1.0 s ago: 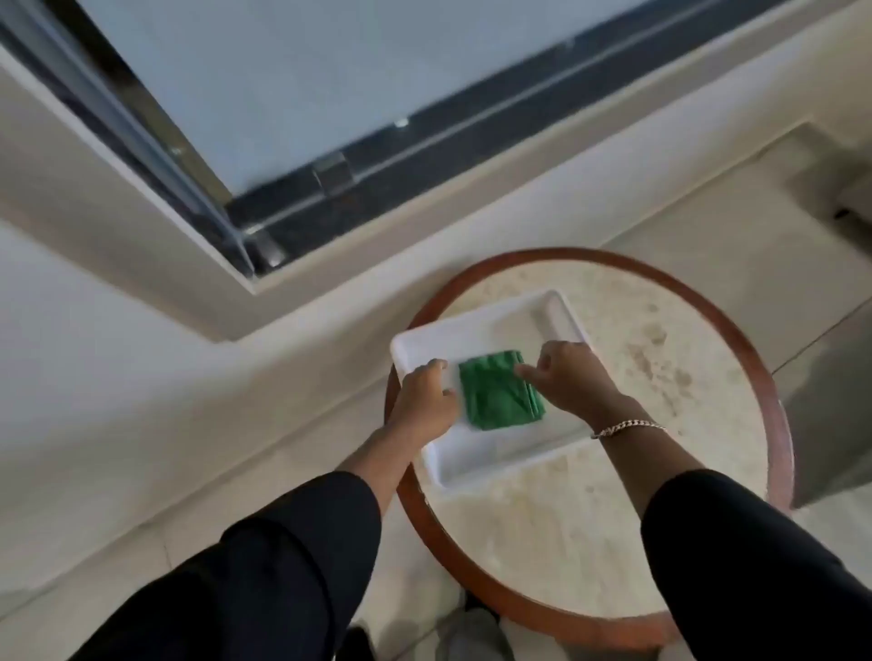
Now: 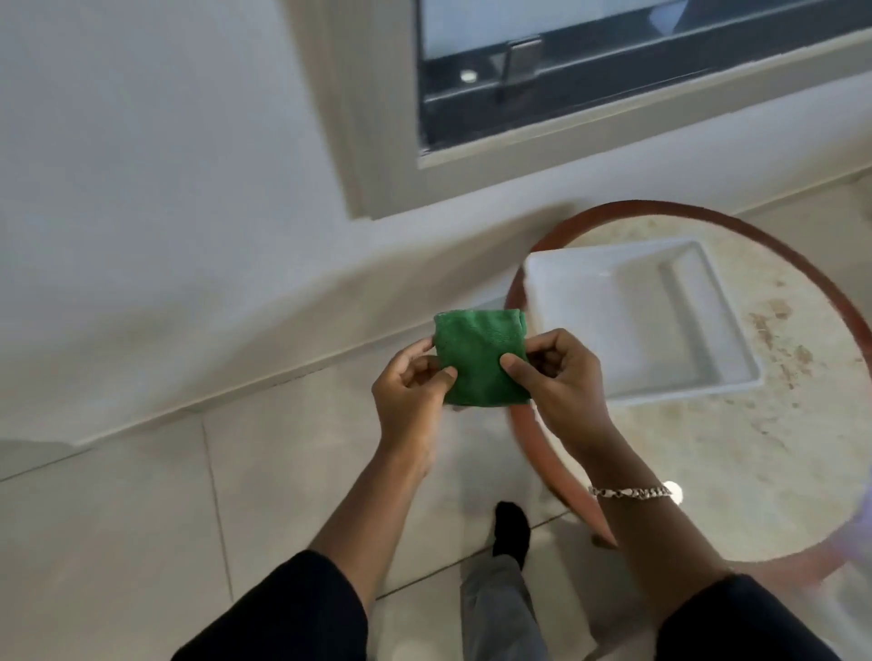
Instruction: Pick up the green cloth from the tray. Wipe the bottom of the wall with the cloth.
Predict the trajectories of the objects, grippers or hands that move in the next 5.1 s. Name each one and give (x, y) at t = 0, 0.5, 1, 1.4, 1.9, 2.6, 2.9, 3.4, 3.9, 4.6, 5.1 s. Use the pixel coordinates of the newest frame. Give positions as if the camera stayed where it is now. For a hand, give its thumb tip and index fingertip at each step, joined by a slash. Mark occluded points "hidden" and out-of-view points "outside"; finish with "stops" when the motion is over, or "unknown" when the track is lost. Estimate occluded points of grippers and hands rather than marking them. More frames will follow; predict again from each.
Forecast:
folded green cloth: (481, 357) (305, 434) (297, 415) (298, 402) (332, 378) (318, 386) (331, 379) (303, 390) (291, 398) (270, 403) (297, 393)
left hand: (453, 378)/(442, 342) (288, 448)/(279, 434) (283, 428)/(281, 418) (276, 428)/(259, 407) (275, 426)/(255, 404) (262, 431)/(239, 409) stops
right hand: (507, 363)/(524, 360) (316, 434)/(328, 420) (308, 410)/(312, 403) (286, 409)/(292, 393) (321, 387)/(329, 376) (307, 395)/(312, 381) (325, 387)/(329, 374) (301, 398)/(302, 386) (277, 408)/(280, 395) (261, 412)/(263, 402) (286, 400)/(289, 390)

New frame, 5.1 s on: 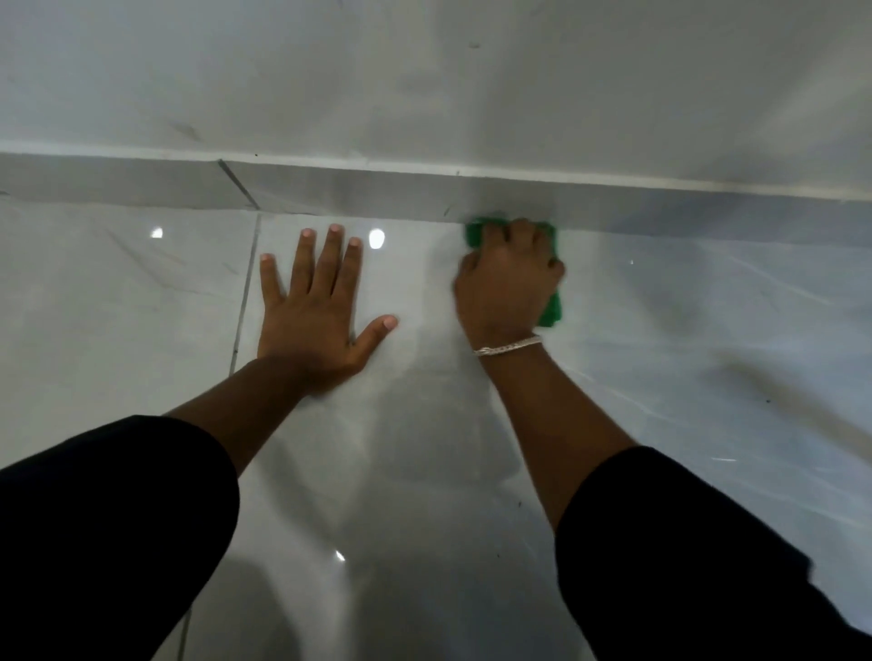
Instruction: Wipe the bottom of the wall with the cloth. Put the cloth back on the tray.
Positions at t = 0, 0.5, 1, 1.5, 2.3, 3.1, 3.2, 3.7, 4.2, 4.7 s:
folded green cloth: (514, 262) (508, 255) (518, 243) (435, 249) (527, 248) (540, 251) (473, 248) (490, 271) hidden hidden
left hand: (390, 316)/(353, 239) (389, 317)/(352, 241) (388, 316)/(349, 240) (389, 318)/(351, 244) (386, 317)/(348, 243) (390, 319)/(351, 238) (389, 319)/(348, 240) (436, 199)/(478, 259) unknown
right hand: (478, 265)/(493, 247) (488, 247)/(494, 223) (506, 252)/(513, 234) (406, 248)/(414, 240) (520, 268)/(512, 240) (525, 264)/(526, 244) (455, 263)/(458, 242) (479, 260)/(492, 208) unknown

